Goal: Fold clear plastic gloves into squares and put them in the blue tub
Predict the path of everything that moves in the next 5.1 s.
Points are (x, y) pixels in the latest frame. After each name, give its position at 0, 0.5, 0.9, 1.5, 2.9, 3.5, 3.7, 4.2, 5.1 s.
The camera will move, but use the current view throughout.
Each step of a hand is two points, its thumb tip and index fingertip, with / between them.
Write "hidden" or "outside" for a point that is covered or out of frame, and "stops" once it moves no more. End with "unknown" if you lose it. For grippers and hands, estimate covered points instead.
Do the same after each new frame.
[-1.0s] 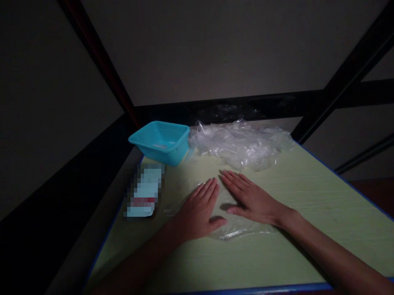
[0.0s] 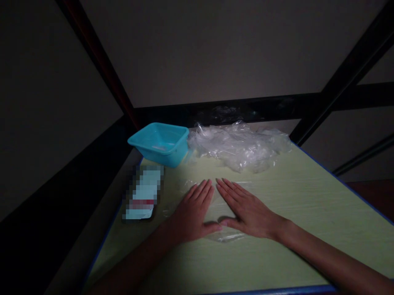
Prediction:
clear plastic glove: (219, 213) (220, 212) (222, 211) (224, 210) (223, 211) (221, 211) (221, 211) (224, 211) (232, 215)
left hand: (222, 229)/(216, 189) (223, 231)/(216, 189) (228, 228)/(219, 188) (231, 229)/(222, 185) (208, 206)/(200, 180) (220, 224)/(213, 186) (217, 220)/(210, 184) (198, 187)/(196, 171) (205, 203)/(203, 189)

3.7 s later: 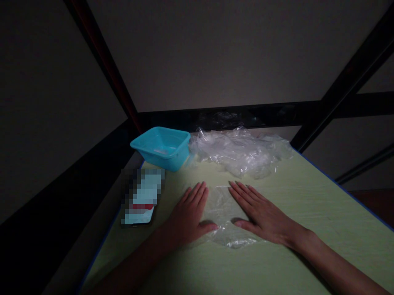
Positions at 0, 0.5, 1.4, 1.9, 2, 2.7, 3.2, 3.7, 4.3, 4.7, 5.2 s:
clear plastic glove: (222, 217) (225, 218) (233, 222) (232, 211) (232, 209) (229, 214) (227, 214) (226, 214) (227, 215) (222, 217) (219, 216)
left hand: (217, 227)/(210, 190) (199, 192)/(197, 176) (205, 209)/(203, 194) (202, 195)/(209, 185) (200, 192)/(208, 180) (191, 198)/(203, 193) (188, 206)/(191, 212) (188, 210)/(194, 209) (190, 220)/(191, 228) (176, 222)/(191, 215) (184, 204)/(190, 200)
right hand: (234, 224)/(228, 188) (242, 203)/(234, 179) (254, 206)/(254, 195) (252, 191)/(250, 190) (251, 189)/(252, 190) (263, 204)/(263, 210) (263, 213)/(262, 220) (266, 215)/(261, 219) (273, 220)/(260, 222) (244, 221)/(230, 197) (241, 230)/(234, 196)

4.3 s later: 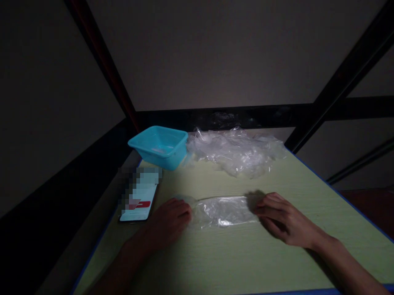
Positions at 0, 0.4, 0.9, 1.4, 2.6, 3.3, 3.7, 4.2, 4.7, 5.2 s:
clear plastic glove: (222, 211) (217, 213) (215, 213) (215, 210) (214, 208) (220, 209) stops
left hand: (187, 216)/(188, 224) (173, 218)/(188, 212) (181, 201)/(187, 197) (180, 196)/(182, 198) (165, 203)/(176, 188) (184, 199)/(182, 199) (185, 196)/(182, 200) (183, 195)/(181, 198) (175, 194)/(174, 188) (229, 223)/(221, 194)
right hand: (265, 215)/(253, 217) (238, 217)/(225, 194) (235, 226)/(229, 194) unknown

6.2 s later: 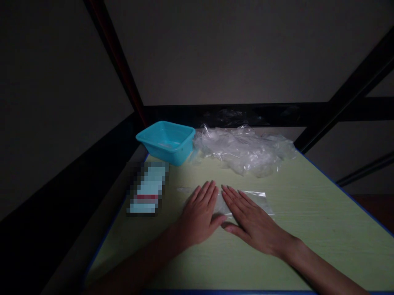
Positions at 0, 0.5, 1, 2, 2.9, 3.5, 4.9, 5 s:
clear plastic glove: (223, 203) (222, 203) (222, 202) (227, 203) (230, 208) (226, 216) (217, 206) (217, 206)
left hand: (226, 217)/(219, 189) (210, 212)/(210, 189) (205, 211)/(203, 186) (204, 209)/(200, 179) (214, 204)/(216, 195) (220, 219)/(224, 203) (210, 187)/(199, 170) (206, 185)/(198, 170)
right hand: (224, 228)/(221, 193) (224, 228)/(221, 193) (228, 226)/(225, 193) (268, 218)/(267, 186) (250, 213)/(247, 196) (250, 211)/(240, 185) (220, 189)/(226, 178) (221, 188)/(226, 178)

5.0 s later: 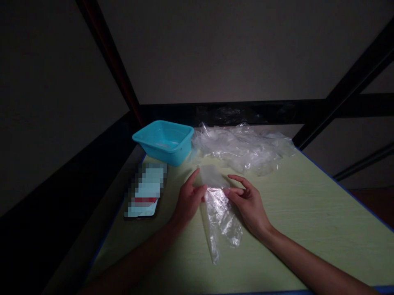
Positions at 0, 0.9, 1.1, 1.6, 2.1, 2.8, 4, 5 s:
clear plastic glove: (219, 207) (221, 210) (222, 211) (220, 210) (220, 210) (220, 209) (242, 204) (227, 221)
left hand: (207, 186)/(198, 170) (211, 192)/(206, 173) (212, 194)/(208, 174) (215, 198)/(215, 184) (210, 191)/(211, 185) (208, 190)/(210, 188) (205, 178)/(210, 178) (226, 228)/(231, 199)
right hand: (223, 189)/(227, 177) (225, 190)/(226, 180) (227, 191)/(227, 180) (225, 191)/(226, 184) (225, 192)/(225, 185) (228, 192)/(226, 188) (250, 187)/(256, 190) (233, 193)/(227, 187)

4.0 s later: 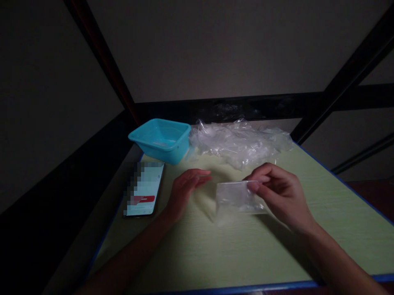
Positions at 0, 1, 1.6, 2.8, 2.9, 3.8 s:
clear plastic glove: (238, 199) (225, 216) (216, 217) (212, 216) (212, 216) (214, 224)
left hand: (201, 175)/(207, 174) (224, 223)/(229, 195) (203, 189)/(205, 184) (201, 203)/(198, 210) (201, 202)/(198, 209) (201, 209)/(199, 211)
right hand: (246, 182)/(251, 185) (230, 189)/(224, 183) (227, 189)/(223, 184) (223, 186)/(221, 188) (220, 183)/(217, 186) (215, 188)/(215, 194)

